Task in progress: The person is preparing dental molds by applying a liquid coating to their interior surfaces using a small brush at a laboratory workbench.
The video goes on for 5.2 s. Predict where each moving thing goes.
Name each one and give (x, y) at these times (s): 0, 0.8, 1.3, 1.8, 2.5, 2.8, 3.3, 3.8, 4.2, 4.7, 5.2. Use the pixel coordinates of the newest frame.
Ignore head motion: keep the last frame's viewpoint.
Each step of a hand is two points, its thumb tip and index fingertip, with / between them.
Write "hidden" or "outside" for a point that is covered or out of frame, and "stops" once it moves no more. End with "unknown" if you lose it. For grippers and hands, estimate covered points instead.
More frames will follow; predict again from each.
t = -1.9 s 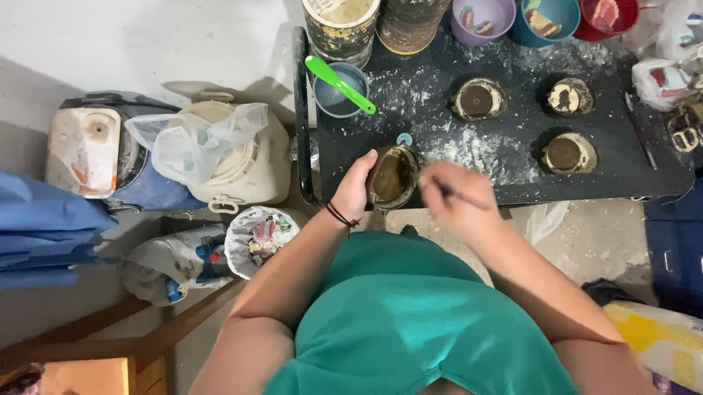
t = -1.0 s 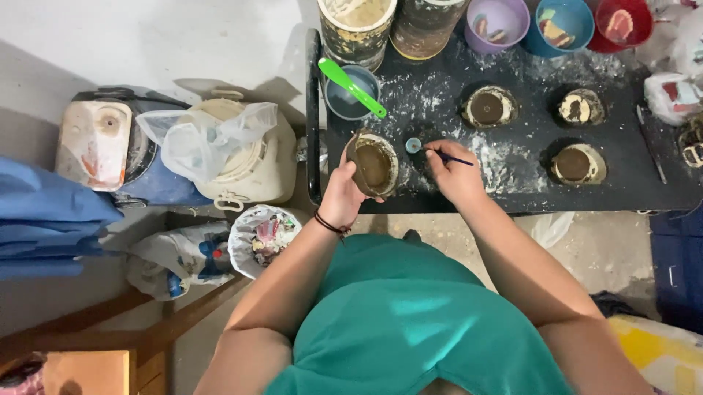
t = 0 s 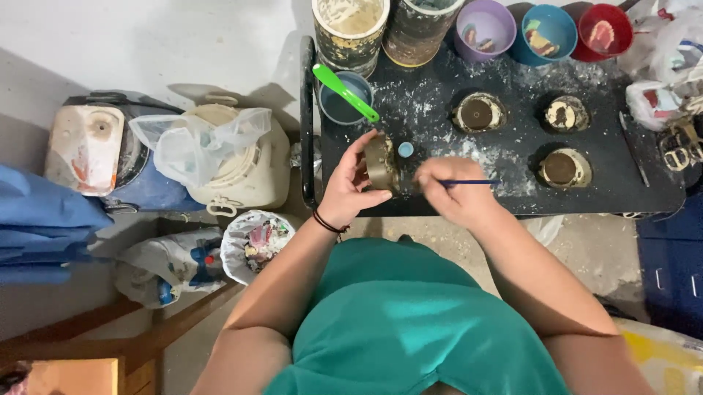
small blue paintbrush: (446, 182) (427, 166) (421, 174) (434, 155) (437, 180) (438, 192) (453, 184) (435, 171) (408, 190) (438, 155) (432, 172)
dark brass dental flask: (381, 166) (391, 174) (376, 192) (376, 179) (384, 174) (383, 171) (384, 173) (388, 178) (380, 206) (376, 177) (382, 178)
left hand: (392, 196)/(372, 131) (403, 193)/(381, 148) (363, 208)/(374, 177) (372, 200)/(366, 155) (383, 193)/(378, 147) (388, 196)/(376, 138) (394, 209)/(379, 141) (402, 210)/(375, 151) (380, 190)/(379, 153) (362, 170)/(368, 150) (364, 167)/(371, 158)
right hand: (421, 178)/(418, 183) (392, 213)/(407, 158) (401, 209)/(397, 168) (422, 153)/(417, 154) (409, 176)/(408, 184) (413, 187)/(414, 196) (427, 177)/(421, 180) (398, 211)/(412, 157) (385, 233)/(392, 201) (423, 152)/(416, 151) (412, 165)/(398, 167)

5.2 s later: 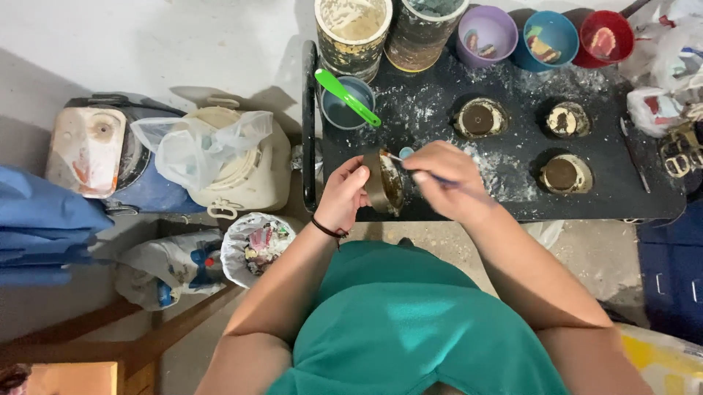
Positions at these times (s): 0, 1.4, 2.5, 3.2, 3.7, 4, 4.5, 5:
small blue paintbrush: (435, 177) (463, 196) (554, 163) (467, 189) (469, 159) (416, 212) (417, 220) (437, 172)
dark brass dental flask: (383, 181) (388, 175) (495, 169) stops
brass dental flask with pale plaster ring: (565, 174) (565, 174) (565, 174) (419, 193) (372, 193) (378, 198) (385, 203) (359, 192)
left hand: (366, 170)/(373, 161) (394, 196)/(385, 143) (451, 229)/(449, 184) (438, 204)/(443, 157) (334, 167)/(397, 157) (344, 177)/(397, 175) (352, 171)/(403, 167) (331, 173)/(364, 167)
right hand: (415, 169)/(400, 171) (443, 186)/(431, 189) (518, 194)/(545, 149) (431, 227)/(457, 174) (458, 154)/(455, 148) (396, 217)/(398, 209) (396, 226)/(403, 221) (424, 164)/(419, 163)

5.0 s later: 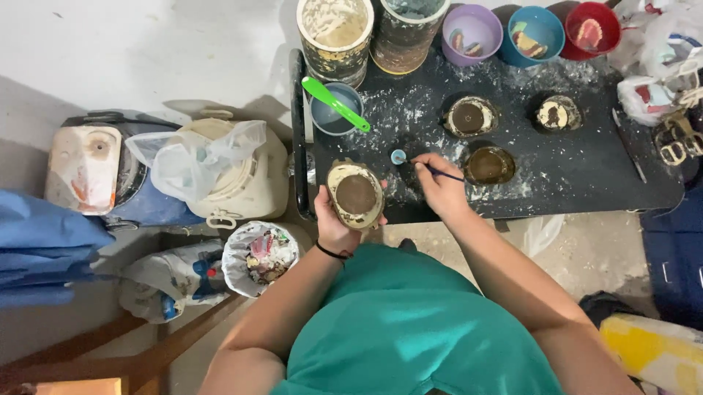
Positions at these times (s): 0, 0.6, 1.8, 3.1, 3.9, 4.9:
small blue paintbrush: (433, 170) (428, 166) (430, 214) (417, 199) (430, 207) (420, 197)
brass dental flask with pale plaster ring: (356, 194) (366, 197) (381, 196) stops
left hand: (325, 178)/(358, 170) (336, 179)/(376, 181) (356, 176)/(390, 174) (353, 176)/(379, 175) (361, 174)/(381, 175) (358, 168)/(382, 170)
right hand: (419, 163)/(414, 162) (416, 159)/(412, 161) (406, 219)/(404, 221) (396, 190)/(384, 189) (412, 203)/(413, 208) (404, 208)/(400, 217)

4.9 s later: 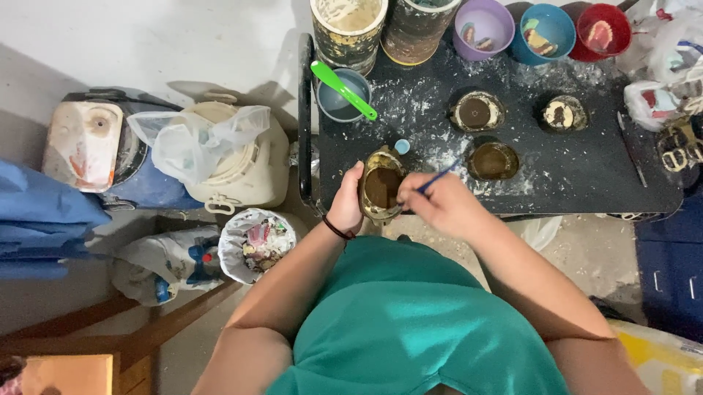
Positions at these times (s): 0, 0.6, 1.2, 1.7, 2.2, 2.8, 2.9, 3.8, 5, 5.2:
small blue paintbrush: (424, 187) (427, 205) (432, 192) (443, 143) (436, 148) (403, 192) (409, 191) (421, 187) (423, 186) (425, 183)
brass dental flask with pale plaster ring: (382, 185) (381, 189) (385, 197) (363, 180) (363, 177) (379, 187) (377, 187) (379, 177) (364, 170) (366, 170)
left hand: (362, 157)/(386, 160) (369, 161)/(398, 172) (373, 164)/(400, 181) (337, 159)/(370, 166) (339, 159)/(366, 158) (364, 162)/(383, 165) (363, 157)/(385, 162) (360, 154)/(382, 161) (377, 200)/(343, 139) (381, 199)/(349, 140)
right hand: (408, 197)/(404, 206) (398, 201)/(392, 201) (406, 188)/(396, 181) (428, 147)/(424, 144) (420, 150)/(417, 147) (379, 197)/(369, 203) (383, 195)/(378, 204) (407, 187)/(405, 189) (402, 179)/(399, 183) (401, 173)/(393, 179)

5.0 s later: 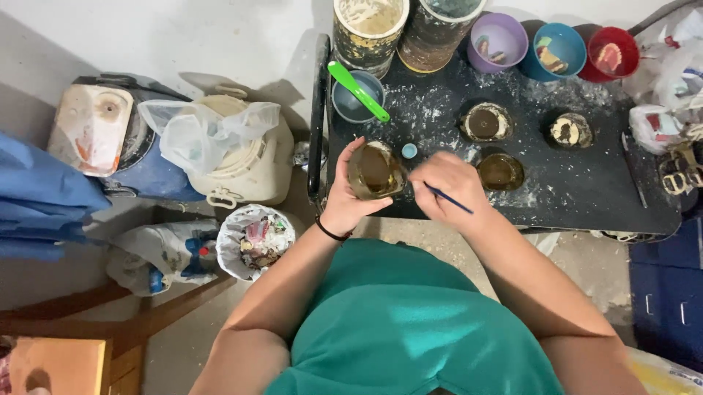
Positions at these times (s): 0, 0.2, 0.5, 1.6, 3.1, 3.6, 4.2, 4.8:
small blue paintbrush: (434, 190) (437, 186) (433, 180) (444, 168) (430, 177) (430, 183) (453, 186) (457, 188)
brass dental flask with pale plaster ring: (376, 170) (377, 170) (380, 171) (405, 173) (383, 169) (385, 172) stops
left hand: (386, 201)/(357, 138) (390, 200)/(362, 140) (398, 198)/(372, 141) (384, 204)/(374, 147) (366, 178)/(372, 157) (377, 181)/(380, 145) (380, 187)/(378, 144) (384, 190)/(378, 147)
right hand: (413, 181)/(409, 185) (414, 175)/(405, 180) (412, 174)/(414, 181) (412, 201)/(433, 165) (409, 170)/(409, 177) (411, 177)/(411, 185) (430, 176)/(421, 178) (435, 187)/(428, 185)

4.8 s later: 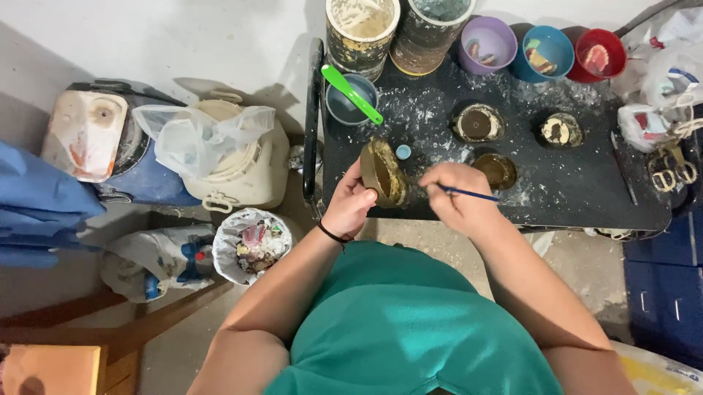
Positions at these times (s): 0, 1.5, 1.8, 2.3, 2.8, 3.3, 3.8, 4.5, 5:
small blue paintbrush: (450, 189) (431, 160) (434, 154) (426, 182) (440, 176) (443, 195) (438, 200) (454, 194) (437, 191)
brass dental flask with pale plaster ring: (383, 172) (361, 185) (357, 185) (373, 183) (375, 183) (380, 183) (383, 181) (373, 168) (403, 186)
left hand: (378, 192)/(372, 149) (325, 159)/(374, 174) (330, 150)/(371, 186) (356, 149)/(391, 172) (365, 148)/(391, 160) (367, 165)/(373, 153) (380, 175)/(376, 148) (355, 170)/(357, 141) (386, 182)/(408, 159)
right hand: (428, 187)/(422, 185) (419, 156)/(413, 156) (421, 154)/(416, 156) (403, 177)/(404, 186) (414, 167)/(413, 179) (415, 189)/(415, 200) (415, 197)/(414, 206) (434, 180)/(418, 182) (391, 220)/(425, 184)

